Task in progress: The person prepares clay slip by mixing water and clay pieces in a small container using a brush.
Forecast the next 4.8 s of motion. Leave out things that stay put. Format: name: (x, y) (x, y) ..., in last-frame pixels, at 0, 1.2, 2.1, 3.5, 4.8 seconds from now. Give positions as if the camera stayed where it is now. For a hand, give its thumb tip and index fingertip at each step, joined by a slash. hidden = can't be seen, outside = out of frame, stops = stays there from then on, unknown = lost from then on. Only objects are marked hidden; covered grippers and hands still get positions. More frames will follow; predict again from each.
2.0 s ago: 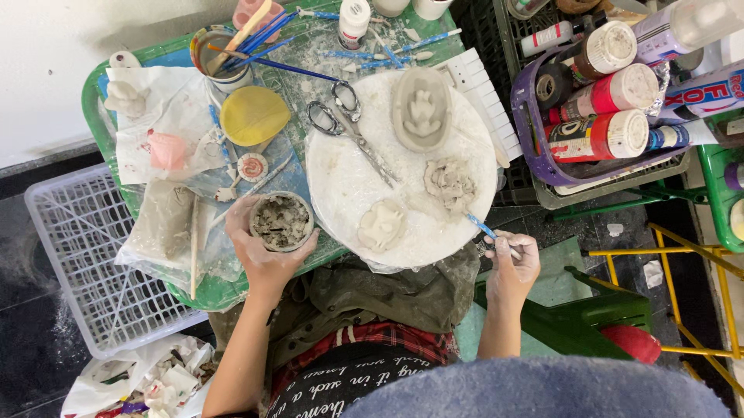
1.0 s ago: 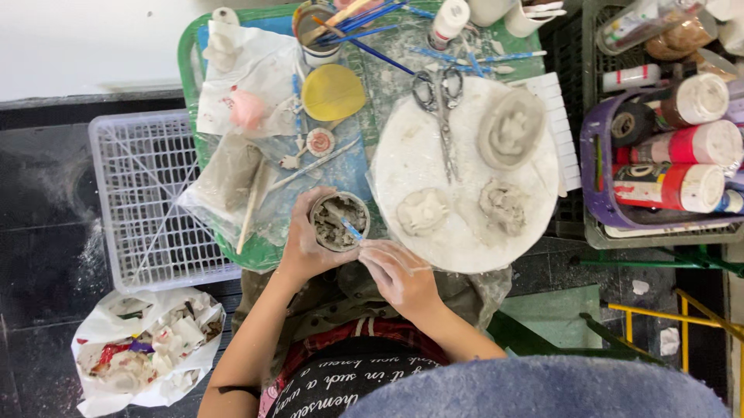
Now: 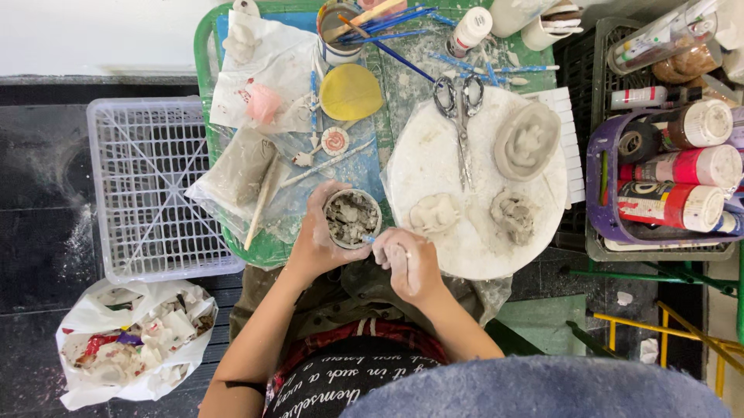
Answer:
light blue clay-smeared brush tool: (371, 239) (358, 224) hidden (359, 238) (366, 236)
right hand: (391, 243)/(389, 255) (385, 216)/(381, 230) (344, 211)/(347, 213) (384, 226)/(381, 247) (358, 228)/(351, 233)

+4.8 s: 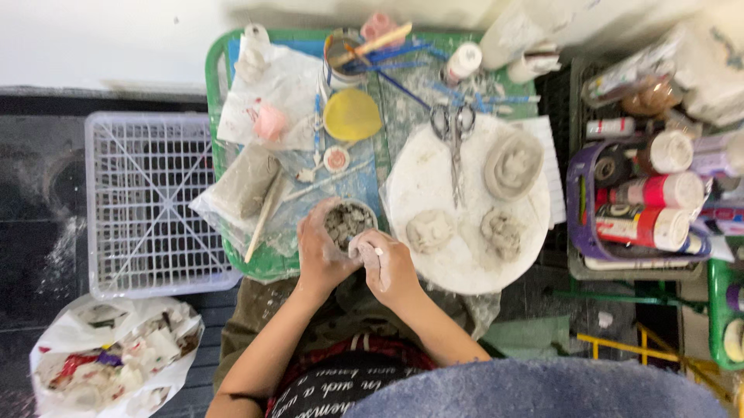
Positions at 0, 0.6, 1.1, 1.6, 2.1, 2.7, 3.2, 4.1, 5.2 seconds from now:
small round container of clay pieces: (348, 225) (352, 181) stops
light blue clay-smeared brush tool: (370, 245) (368, 180) stops
translucent plastic water cup: (517, 29) (517, 29) outside (430, 35) (306, 156) (297, 166) (297, 167) (306, 165) (475, 28)
dark blue paintbrush: hidden outside outside outside outside (344, 129) (356, 136) (361, 136) outside
left hand: (369, 242)/(331, 198) (380, 198)/(327, 156) (364, 218)/(312, 167) (360, 170)/(307, 88) (326, 176)/(280, 119) (301, 179)/(282, 131) (295, 174)/(298, 134) (292, 174)/(304, 132) (418, 107)/outside
right hand: (360, 237)/(353, 242) (524, 53)/(573, 5) (540, 16)/(547, 11) (446, 111)/(453, 99) (351, 207)/(362, 121) (370, 136)/(364, 122) (381, 144)/(371, 130) (385, 143)/(376, 130) (444, 84)/outside

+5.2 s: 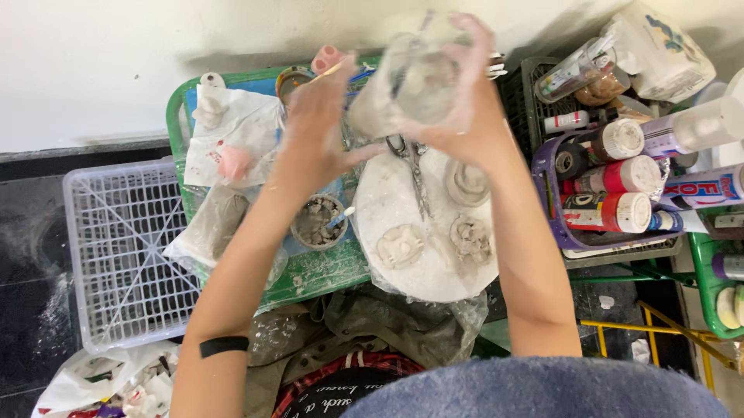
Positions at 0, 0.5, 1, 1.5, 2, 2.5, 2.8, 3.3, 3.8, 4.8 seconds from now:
small round container of clay pieces: (319, 221) (319, 221) (319, 221) (320, 218) (322, 233) (324, 246) (328, 243) (329, 237) (329, 249) (328, 250)
light blue clay-smeared brush tool: (338, 218) (338, 218) (338, 218) (338, 218) (342, 229) (356, 245) (350, 234) (346, 245) (364, 254) (342, 243)
translucent plastic water cup: (409, 84) (481, 29) (470, 38) (469, 49) stops
left hand: (379, 147)/(346, 59) (330, 269)/(285, 189) (344, 249)/(292, 196) (342, 241)/(297, 193) (350, 249)/(294, 208) (361, 261)/(293, 224) (353, 264)/(295, 228) (345, 263)/(282, 220) (352, 274)/(308, 226) (354, 269)/(312, 224)
right hand: (399, 125)/(466, 24) (466, 55)/outside (459, 42)/outside (480, 42)/outside (350, 249)/(341, 221) (381, 249)/(374, 242) (372, 239)/(367, 233) (365, 248)/(360, 245) (389, 259)/(382, 255) (361, 250)/(355, 248)

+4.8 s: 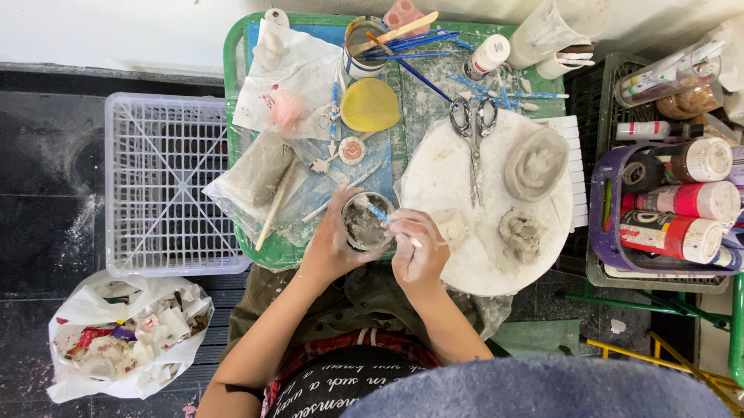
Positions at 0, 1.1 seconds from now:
light blue clay-smeared brush tool: (382, 216) (391, 201)
left hand: (386, 244)/(352, 190) (384, 248)/(338, 182)
right hand: (402, 227)/(396, 223) (413, 199)/(407, 195)

